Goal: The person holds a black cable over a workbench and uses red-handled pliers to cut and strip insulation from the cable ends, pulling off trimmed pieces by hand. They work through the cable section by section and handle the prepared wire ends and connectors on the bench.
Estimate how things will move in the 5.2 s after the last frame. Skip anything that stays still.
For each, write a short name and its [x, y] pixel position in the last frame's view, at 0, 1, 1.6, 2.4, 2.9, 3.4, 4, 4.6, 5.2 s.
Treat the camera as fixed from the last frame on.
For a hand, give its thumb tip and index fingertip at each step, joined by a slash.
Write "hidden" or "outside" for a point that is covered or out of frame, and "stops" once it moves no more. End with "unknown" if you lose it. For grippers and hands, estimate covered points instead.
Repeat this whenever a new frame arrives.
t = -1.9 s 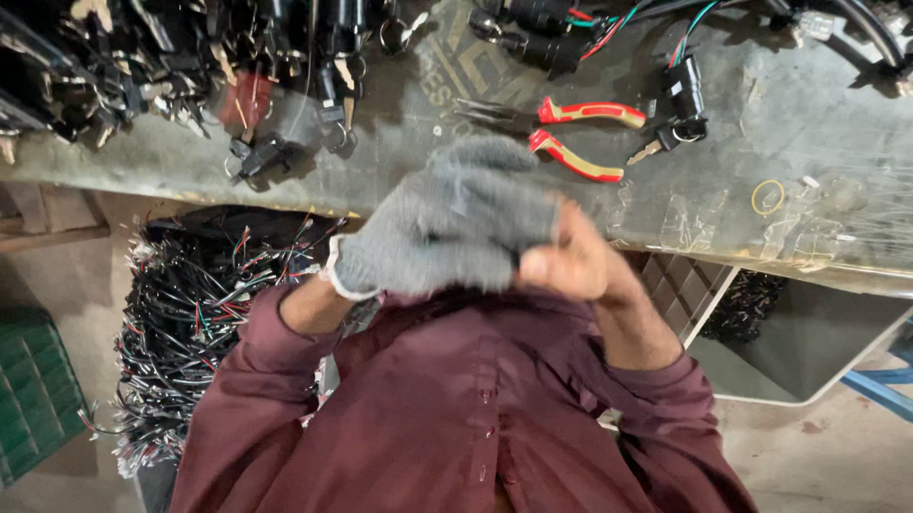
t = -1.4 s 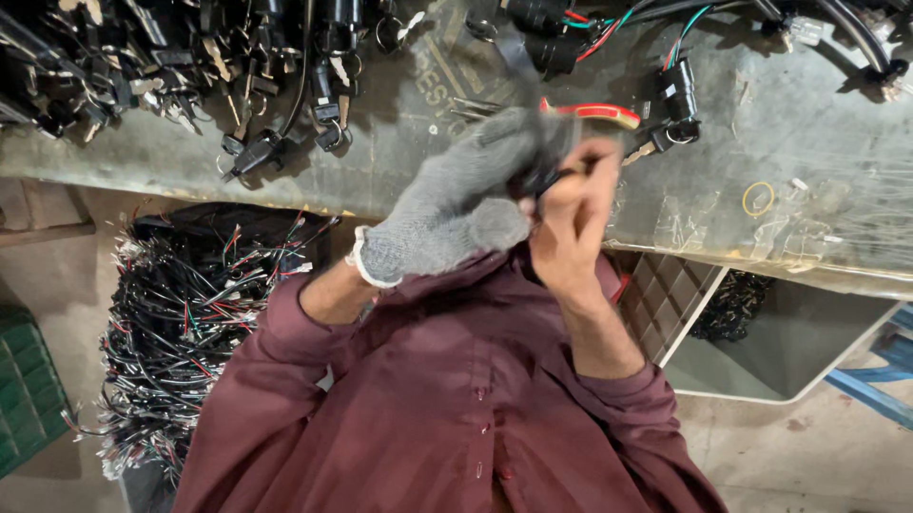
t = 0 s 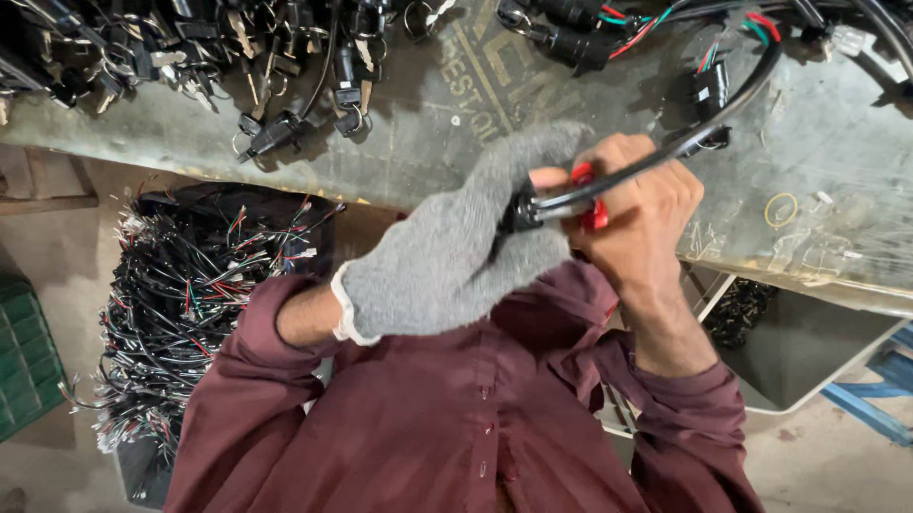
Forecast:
red-handled pliers: [588, 197] [585, 228] [556, 223] [569, 104] [582, 111] stops
black cable with key switch: [649, 160] [647, 131] [629, 168] hidden hidden hidden hidden hidden hidden
black cable with key switch: hidden hidden hidden hidden hidden [745, 24] [775, 161] [544, 124] [716, 345]
left hand: [555, 243]/[552, 142] [500, 255]/[530, 194] [538, 266]/[554, 183] [345, 126]/[307, 7] [506, 81]/outside [585, 38]/outside [589, 242]/[598, 199] [555, 215]/[581, 177] [603, 365]/[622, 333]
right hand: [538, 176]/[588, 177] [561, 219]/[599, 211] [539, 197]/[559, 176] [579, 132]/[624, 47] outside [824, 44]/[797, 39] [734, 199]/[667, 207] [568, 210]/[563, 162] outside

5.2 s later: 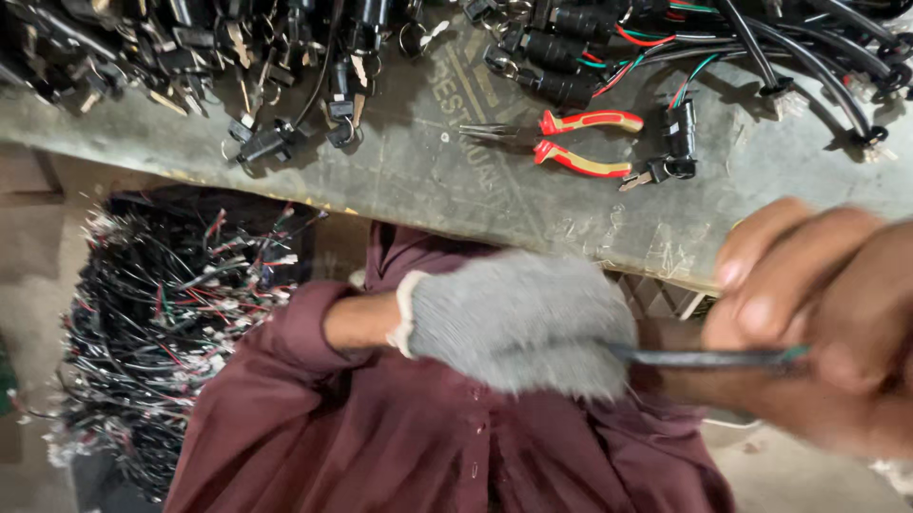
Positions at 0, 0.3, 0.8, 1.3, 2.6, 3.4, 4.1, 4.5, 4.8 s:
red-handled pliers: [556, 141] [556, 141] [556, 141] [556, 141] [556, 141] [612, 219] [565, 193] [567, 238] [561, 240]
black cable with key switch: [685, 358] [601, 144] [438, 193] [453, 136] [569, 122] [612, 122] [607, 160] [636, 149] [628, 142]
left hand: [580, 376]/[598, 345] [511, 186]/[558, 207] [534, 231]/[535, 182] [542, 224]/[540, 173] [546, 194]/[565, 145] [508, 204]/[527, 166] [521, 270]/[526, 154] [510, 256]/[529, 191] [482, 241]/[527, 192]
right hand: [884, 360]/outside [699, 164]/[700, 89] [549, 215]/[565, 170] [544, 224]/[556, 178] [567, 206]/[568, 187] [548, 196]/[571, 179] [534, 191]/[556, 175] [552, 224]/[567, 209] [538, 222]/[565, 223]

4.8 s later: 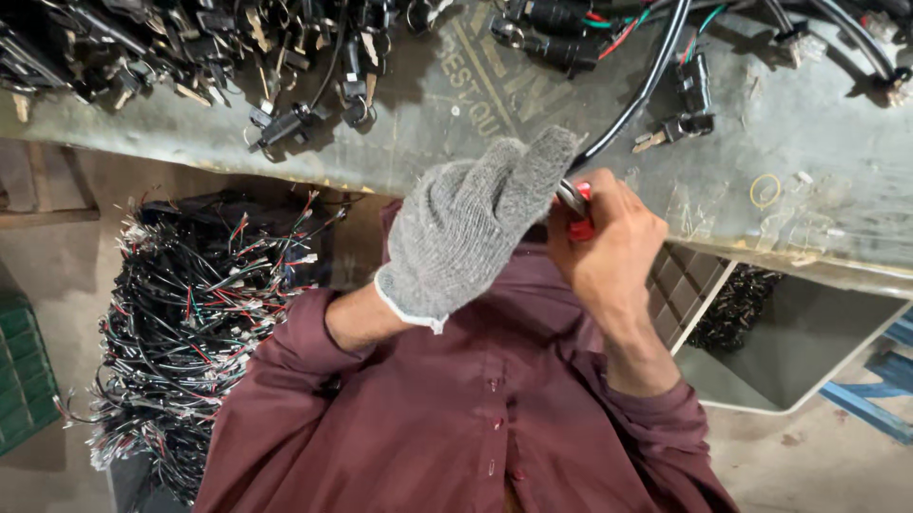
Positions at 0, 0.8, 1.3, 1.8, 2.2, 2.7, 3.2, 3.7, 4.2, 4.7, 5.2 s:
red-handled pliers: [576, 208] [566, 211] [568, 117] stops
black cable with key switch: [639, 103] [619, 153] hidden hidden hidden hidden hidden hidden hidden hidden hidden
black cable with key switch: hidden hidden hidden hidden [635, 123] [662, 328] [573, 246] [738, 298] [473, 177] [439, 121] [510, 90]
left hand: [498, 216]/[540, 160] [511, 259]/[518, 189] [357, 71]/outside [466, 71]/outside [571, 222]/[583, 189] [490, 275]/[505, 200] [528, 326]/[555, 238] [584, 285]/[597, 280] [567, 174]/[565, 140] [559, 207]/[564, 139] [569, 212]/[582, 159]
right hand: [552, 197]/[580, 196] [522, 202]/[543, 174] [609, 70]/[635, 19] outside [674, 132]/[629, 121] [530, 277]/[532, 271] [592, 253]/[590, 192] outside [578, 185]/[588, 143] [579, 196]/[582, 156] [573, 200]/[561, 192]

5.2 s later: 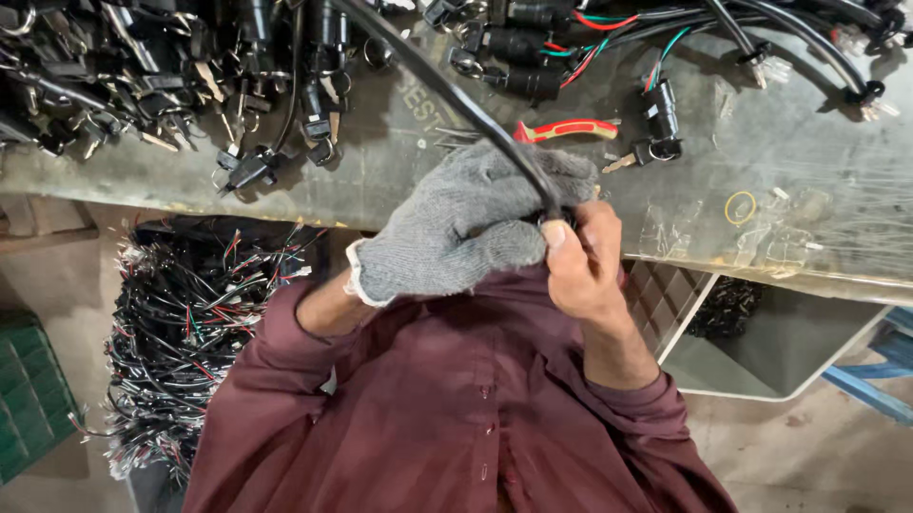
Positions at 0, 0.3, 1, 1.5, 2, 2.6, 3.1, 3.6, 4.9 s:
red-handled pliers: [542, 134] [542, 134] [542, 134] [671, 189] [574, 176] [591, 186] [582, 210] [572, 223] [547, 160]
black cable with key switch: [478, 117] [484, 230] [493, 90] [634, 149] [635, 140] [633, 148] [640, 139] [652, 136] hidden
left hand: [539, 245]/[551, 189] [522, 280]/[539, 243] [491, 161]/[505, 111] [536, 220]/[562, 173] [508, 224]/[524, 178] [539, 251]/[550, 145] [544, 246]/[540, 178] [511, 230]/[540, 186] [329, 95]/outside
right hand: [551, 219]/[540, 209] [542, 262]/[505, 203] [505, 207]/[569, 126] [600, 161]/[606, 142] [551, 169]/[569, 137] [551, 164]/[587, 153] [569, 199]/[582, 177] [549, 223]/[573, 211] outside

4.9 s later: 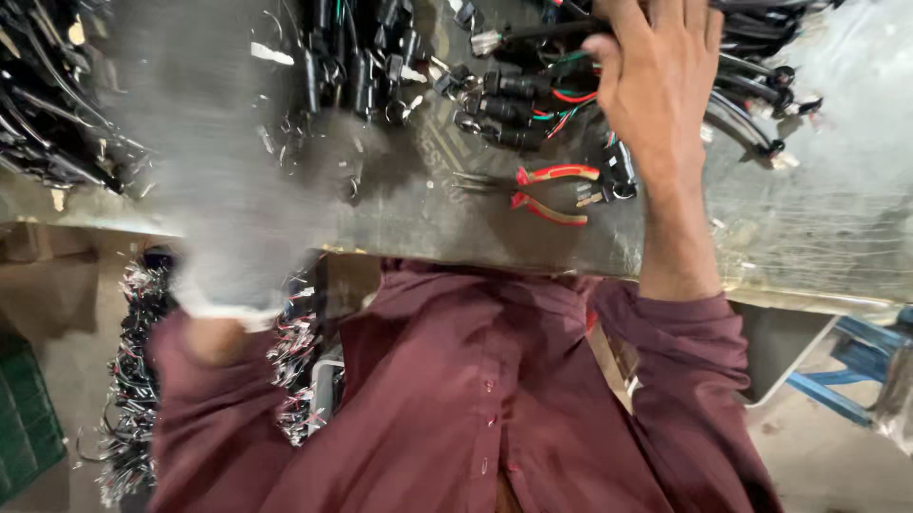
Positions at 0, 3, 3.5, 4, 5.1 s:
black cable with key switch: [585, 29] [774, 297] [746, 330] [831, 322] [900, 316]
bundle of black cables with key switches: [599, 78] [599, 78] [651, 92] [646, 81] hidden
right hand: [597, 55]/[611, 24] [896, 346]/[875, 317] [897, 401]/[880, 355] [891, 353]/[855, 317] outside

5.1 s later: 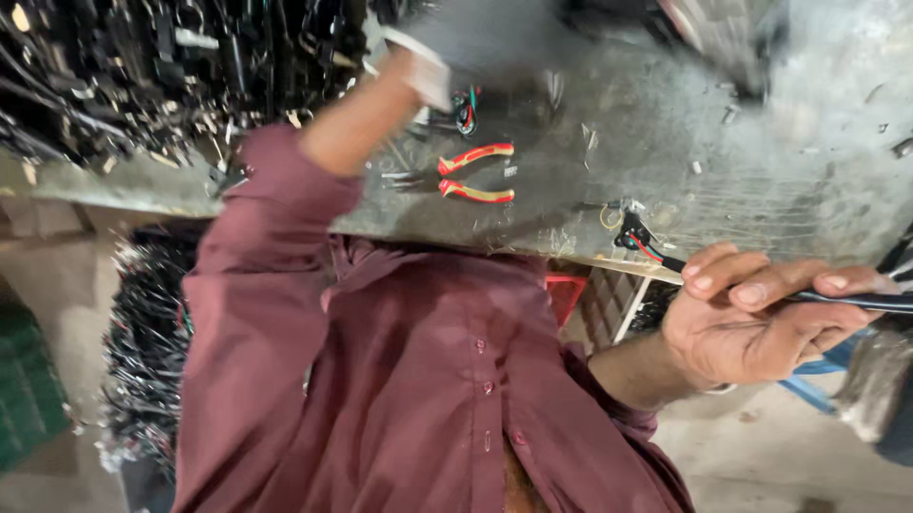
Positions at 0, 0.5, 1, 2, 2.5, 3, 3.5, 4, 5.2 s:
black cable with key switch: [792, 296] [803, 321] [790, 347] [412, 190] [578, 281] [463, 95] [342, 162] [410, 130] [411, 140]
bundle of black cables with key switches: hidden hidden [574, 54] [521, 69] stops
right hand: [842, 317]/[820, 282] [864, 364]/[852, 319] [842, 388]/[818, 347] [461, 230]/[461, 222] [787, 237]/[681, 281] [496, 189]/[499, 172] [493, 210]/[481, 161] [497, 204]/[495, 167] [466, 213]/[450, 204]

